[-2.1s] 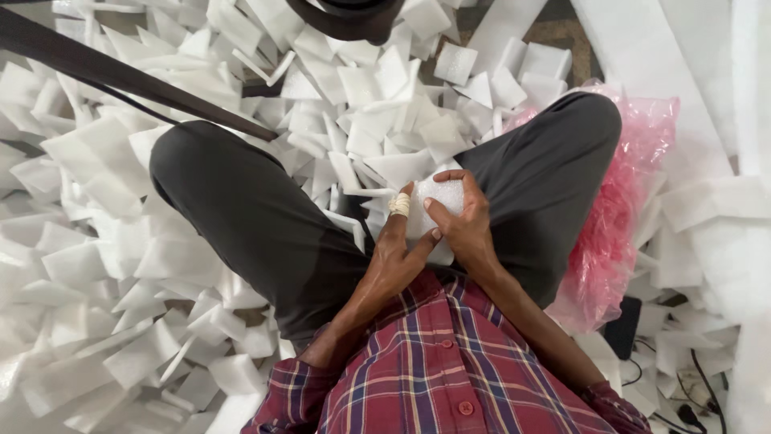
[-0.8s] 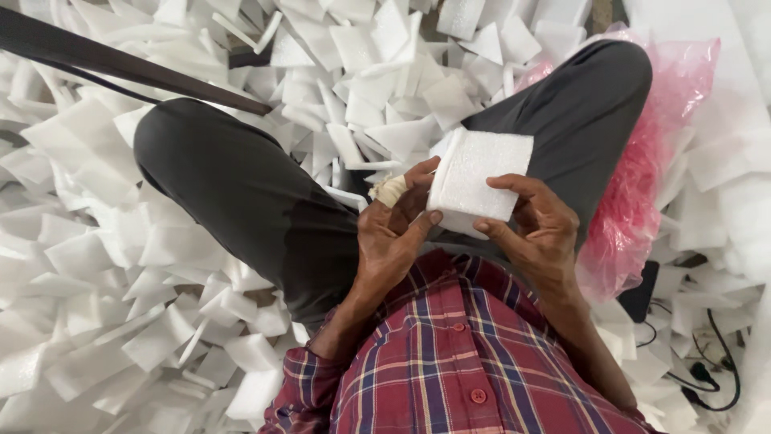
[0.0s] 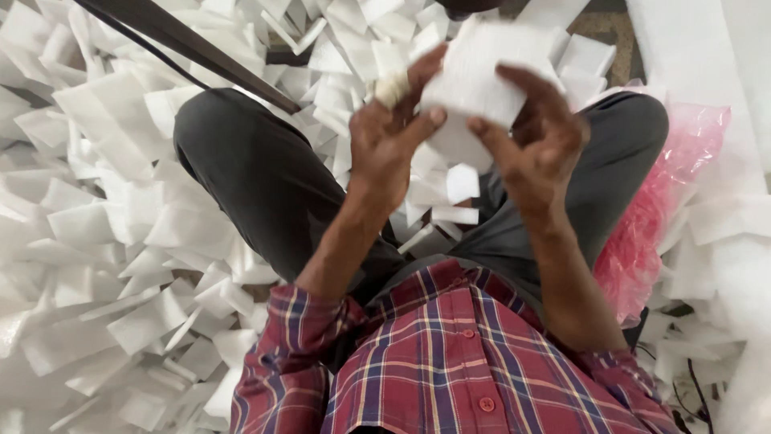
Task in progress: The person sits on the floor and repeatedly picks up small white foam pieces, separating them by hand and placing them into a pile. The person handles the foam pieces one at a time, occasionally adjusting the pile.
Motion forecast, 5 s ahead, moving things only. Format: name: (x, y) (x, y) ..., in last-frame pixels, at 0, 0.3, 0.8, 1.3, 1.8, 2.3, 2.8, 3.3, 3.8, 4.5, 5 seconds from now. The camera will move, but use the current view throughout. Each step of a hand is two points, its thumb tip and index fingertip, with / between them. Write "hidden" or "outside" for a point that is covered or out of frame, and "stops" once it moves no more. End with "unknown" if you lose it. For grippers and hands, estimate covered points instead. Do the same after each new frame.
white foam corner cap: (488, 84) (478, 190) (488, 207) (482, 213) (461, 227) (469, 165) (459, 86) (490, 135) hidden hidden hidden
L-shaped white foam piece: hidden hidden hidden hidden hidden hidden hidden hidden hidden (431, 61) (481, 114)
left hand: (440, 114)/(436, 63) (442, 218)/(442, 183) (452, 240)/(455, 206) (445, 236)/(449, 199) (430, 218)/(434, 192) (418, 188)/(429, 168) (405, 97)/(414, 54) (438, 177)/(442, 141) (402, 166)/(410, 155) (375, 155)/(373, 145) (398, 145)/(388, 133)
right hand: (470, 120)/(502, 72) (468, 222)/(487, 190) (481, 245)/(501, 214) (512, 234)/(506, 186) (507, 224)/(500, 209) (493, 167)/(491, 166) (512, 33)/(521, 74) (523, 147)/(521, 155) (597, 94)/(606, 53) (439, 89)/(446, 61) (490, 131)/(492, 119)

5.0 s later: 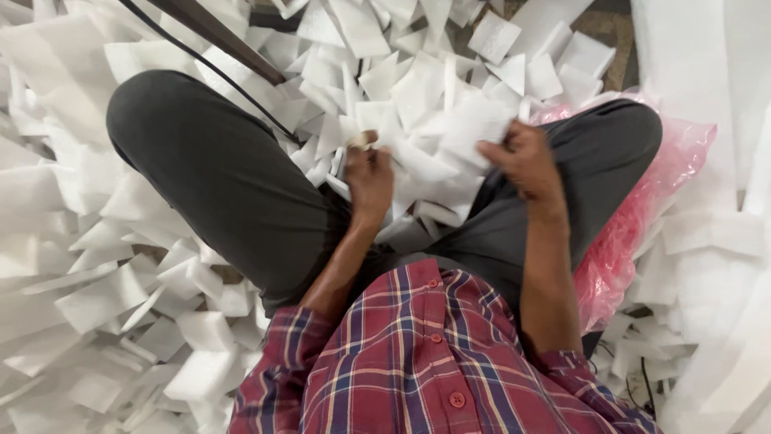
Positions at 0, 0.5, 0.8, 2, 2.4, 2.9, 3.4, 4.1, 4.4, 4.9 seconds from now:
L-shaped white foam piece: (472, 130) (514, 150) (521, 141) (527, 165) (507, 177) (502, 182) (493, 175) (491, 176) (479, 162) (519, 82)
triangular white foam piece: hidden hidden hidden (430, 137) (448, 170) (450, 170) (453, 167) (435, 166) (443, 199) (453, 122)
left hand: (385, 149)/(376, 135) (443, 182)/(434, 155) (430, 159)/(438, 153) (430, 150)/(423, 128) (439, 168)/(442, 161) (442, 164)/(450, 136) (453, 177)/(455, 123) (438, 198)/(440, 133) (432, 176)/(431, 152) (426, 62)/(466, 58)
right hand: (479, 148)/(482, 136) (538, 151)/(557, 118) (544, 147)/(560, 120) (543, 179)/(560, 177) (517, 187)/(542, 161) (505, 197)/(548, 164) (487, 197)/(531, 152) (484, 210)/(526, 165) (486, 211)/(477, 189) (513, 109)/(499, 99)

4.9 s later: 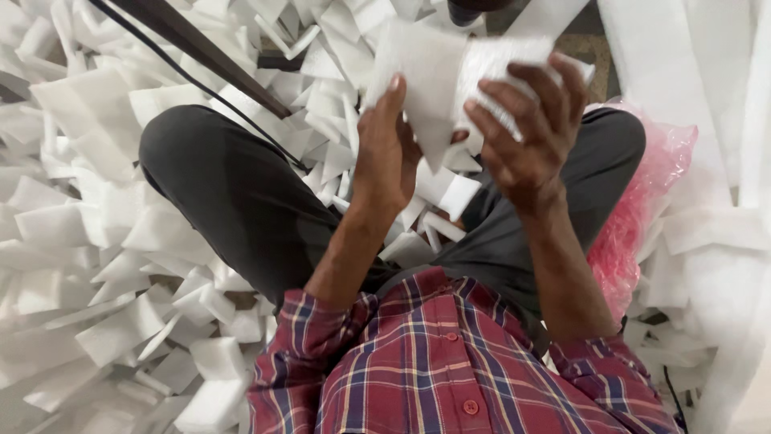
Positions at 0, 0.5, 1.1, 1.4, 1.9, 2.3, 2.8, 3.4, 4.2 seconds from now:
L-shaped white foam piece: (482, 84) (467, 102) (454, 162) (465, 166) (485, 180) (550, 169) (505, 193) (485, 196) (478, 192)
triangular white foam piece: (428, 127) (432, 148) (441, 182) (446, 201) (453, 227) (470, 201) (455, 198) (447, 187) (444, 192)
left hand: (395, 76)/(433, 70) (419, 114)/(442, 136) (450, 184)/(444, 177) (450, 200)/(441, 178) (464, 207)/(468, 190) (457, 213)/(475, 160) (460, 206)/(460, 156) (444, 200)/(442, 156) (448, 205)/(439, 159)
right hand: (482, 109)/(466, 101) (464, 131)/(446, 126) (474, 194)/(461, 182) (482, 199)/(474, 183) (513, 211)/(515, 188) (547, 200)/(588, 181) (507, 217)/(555, 175) (475, 217)/(522, 166) (471, 213)/(509, 163)

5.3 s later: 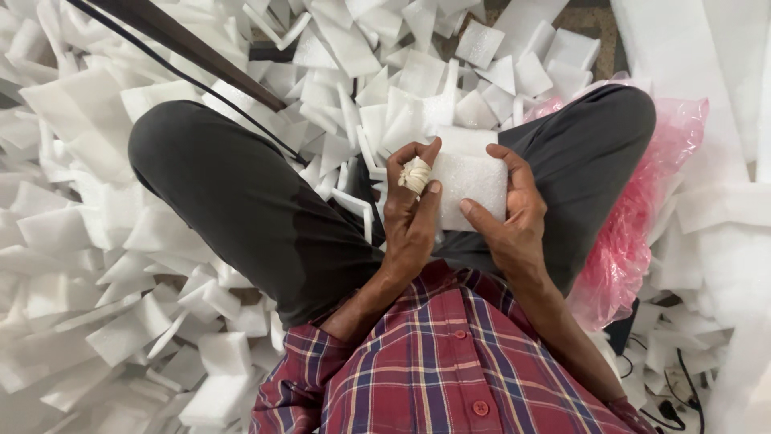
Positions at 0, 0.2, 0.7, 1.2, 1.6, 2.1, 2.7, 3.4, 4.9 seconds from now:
L-shaped white foam piece: (467, 178) (463, 178) (472, 172) (471, 150) (466, 147) (476, 110) outside (457, 156) (480, 170)
triangular white foam piece: hidden hidden (434, 171) (431, 162) (428, 154) (434, 114) (431, 135) (428, 157) (427, 152)
left hand: (434, 184)/(437, 145) (433, 182)/(433, 143) (439, 187)/(430, 137) (430, 157)/(426, 116) (380, 150)/(426, 108) (352, 113)/(431, 59) outside (390, 159)/(415, 118) (438, 181)/(418, 120)
right hand: (464, 200)/(489, 148) (461, 200)/(485, 147) (463, 195)/(494, 137) (461, 178)/(491, 119) (458, 166)/(485, 110) (463, 130)/(489, 71) outside (441, 170)/(469, 115) (470, 217)/(509, 151)

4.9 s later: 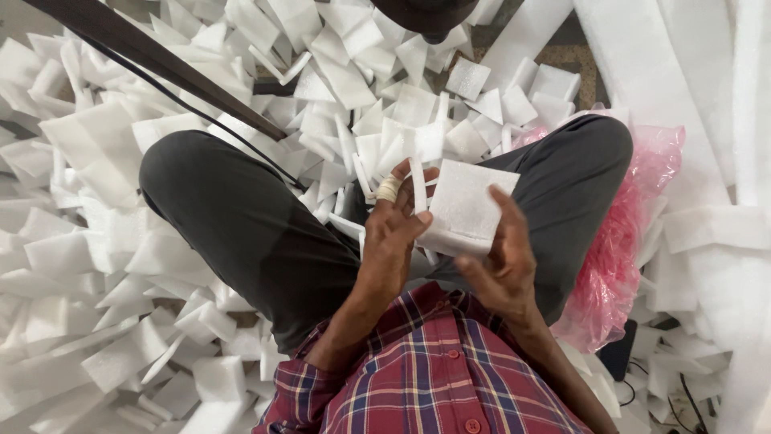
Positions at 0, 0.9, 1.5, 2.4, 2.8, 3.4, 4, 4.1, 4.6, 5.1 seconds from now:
L-shaped white foam piece: (469, 209) (464, 183) (465, 114) (467, 203) (462, 209) (438, 190) (407, 108) (406, 96) (415, 148) (458, 66)
triangular white foam piece: (419, 193) (423, 176) (426, 105) (437, 196) (433, 203) (405, 191) hidden hidden hidden hidden
left hand: (430, 220)/(410, 164) (428, 205)/(410, 137) (370, 108)/(410, 72) (476, 240)/(440, 151) (471, 249)/(430, 166) (451, 227)/(396, 153) (419, 143)/(351, 94) (423, 136)/(358, 84) (407, 175)/(378, 135) (404, 124)/(383, 81)
right hand: (461, 252)/(494, 191) (464, 167)/(481, 140) (468, 93)/(481, 64) (465, 184)/(470, 166) (481, 191)/(469, 173) (461, 200)/(466, 158) (433, 89)/(428, 83) (435, 72)/(430, 68) (446, 137)/(441, 126) (467, 120)/(460, 106)

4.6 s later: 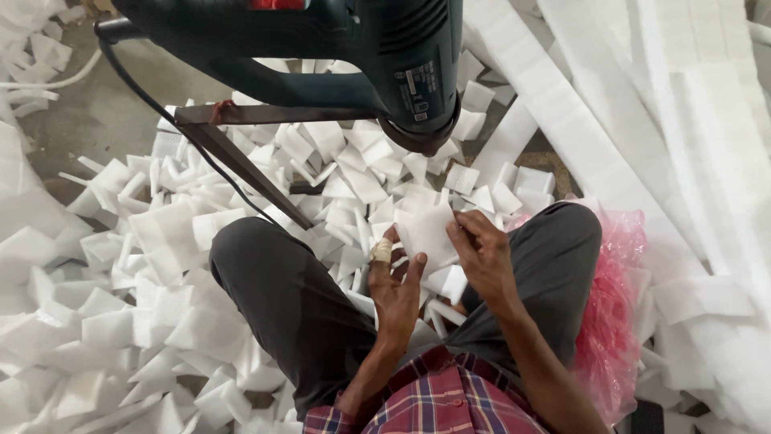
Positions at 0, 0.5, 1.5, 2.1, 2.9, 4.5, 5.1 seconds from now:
L-shaped white foam piece: (428, 236) (454, 177) (443, 270) (436, 304) (451, 292) hidden hidden
dark green heat gun: (367, 46) (367, 46) (367, 46) (367, 46) (367, 46) (423, 83) (439, 21)
left hand: (422, 257)/(398, 228) (418, 218)/(401, 189) (425, 303)/(414, 285) (418, 306)/(415, 289) (417, 282)/(414, 275) (406, 260)/(402, 262) (407, 238)/(373, 232)
right hand: (451, 226)/(446, 219) (465, 213)/(458, 202) (453, 300)/(449, 287) (445, 295)/(443, 290) (465, 266)/(458, 263) (507, 70)/(530, 35) (411, 210)/(427, 182)

